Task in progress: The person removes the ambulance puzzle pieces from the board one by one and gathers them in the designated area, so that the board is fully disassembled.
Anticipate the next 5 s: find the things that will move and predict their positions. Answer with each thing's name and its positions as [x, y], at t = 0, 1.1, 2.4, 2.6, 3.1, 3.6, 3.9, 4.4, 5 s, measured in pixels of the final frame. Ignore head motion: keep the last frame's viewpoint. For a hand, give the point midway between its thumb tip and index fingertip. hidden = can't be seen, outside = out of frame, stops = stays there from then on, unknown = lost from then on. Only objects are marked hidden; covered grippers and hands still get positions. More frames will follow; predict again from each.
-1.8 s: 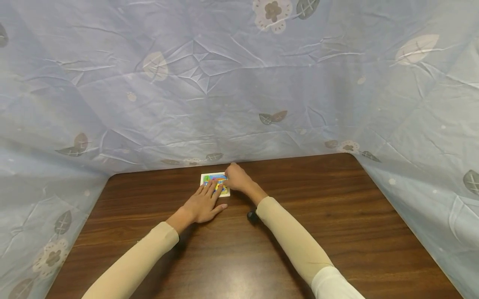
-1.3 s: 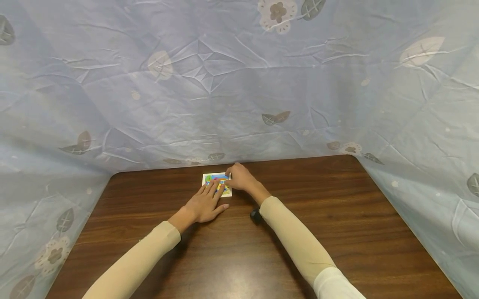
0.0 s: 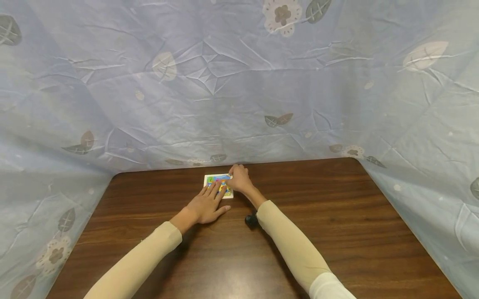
blue and orange corner puzzle piece: [226, 178] [227, 176] [264, 175] [273, 175] [292, 177] [302, 180] stops
right hand: [228, 178] [228, 174] [266, 171] [275, 171] [294, 174] [303, 177] [305, 177] [306, 176] [299, 170]

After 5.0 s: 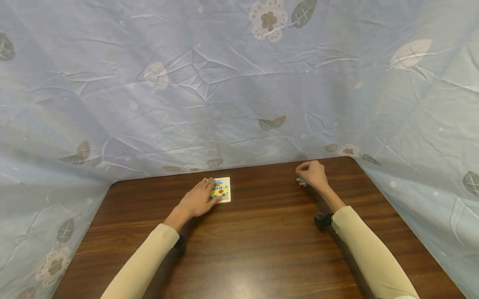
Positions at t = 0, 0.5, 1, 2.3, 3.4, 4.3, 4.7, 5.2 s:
right hand: [295, 171] [258, 173] [231, 178] [219, 184] [218, 185] [219, 183] stops

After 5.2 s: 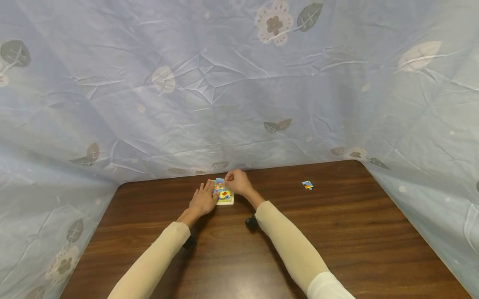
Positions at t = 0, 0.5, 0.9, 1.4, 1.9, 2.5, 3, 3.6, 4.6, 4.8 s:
blue and red edge puzzle piece: [220, 182] [231, 174] [252, 170] [278, 176] [289, 182] [292, 184] stops
right hand: [225, 183] [235, 175] [256, 170] [283, 175] [292, 181] [296, 183] [297, 185] [297, 185] [259, 174] [246, 177]

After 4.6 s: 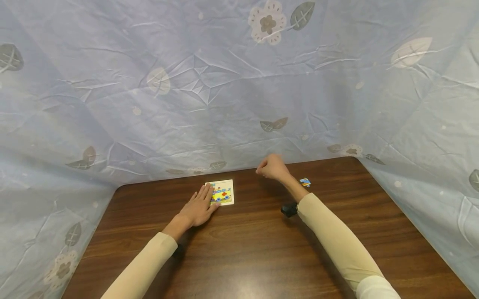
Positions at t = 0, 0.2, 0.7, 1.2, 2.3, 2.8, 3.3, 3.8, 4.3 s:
green corner puzzle piece: [213, 185] [213, 185] [213, 185] [213, 185] [213, 185] [211, 184] [215, 175] [232, 171] [259, 177]
right hand: [257, 173] [244, 176] [221, 183] [216, 186] [213, 189] [213, 186] [216, 173] [233, 170] [260, 175]

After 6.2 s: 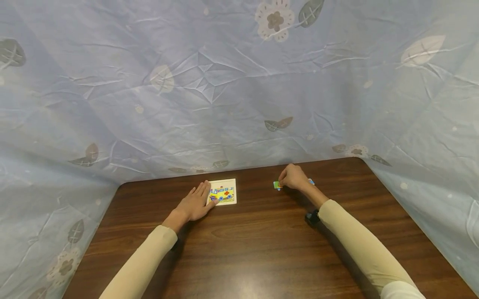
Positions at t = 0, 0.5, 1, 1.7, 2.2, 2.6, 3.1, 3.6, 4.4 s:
yellow puzzle piece with red cross: [229, 192] [229, 192] [229, 192] [229, 192] [229, 192] [229, 192] [229, 192] [229, 191] [232, 179]
right hand: [278, 183] [278, 183] [262, 175] [232, 188] [229, 189] [229, 191] [230, 188] [231, 188] [233, 176]

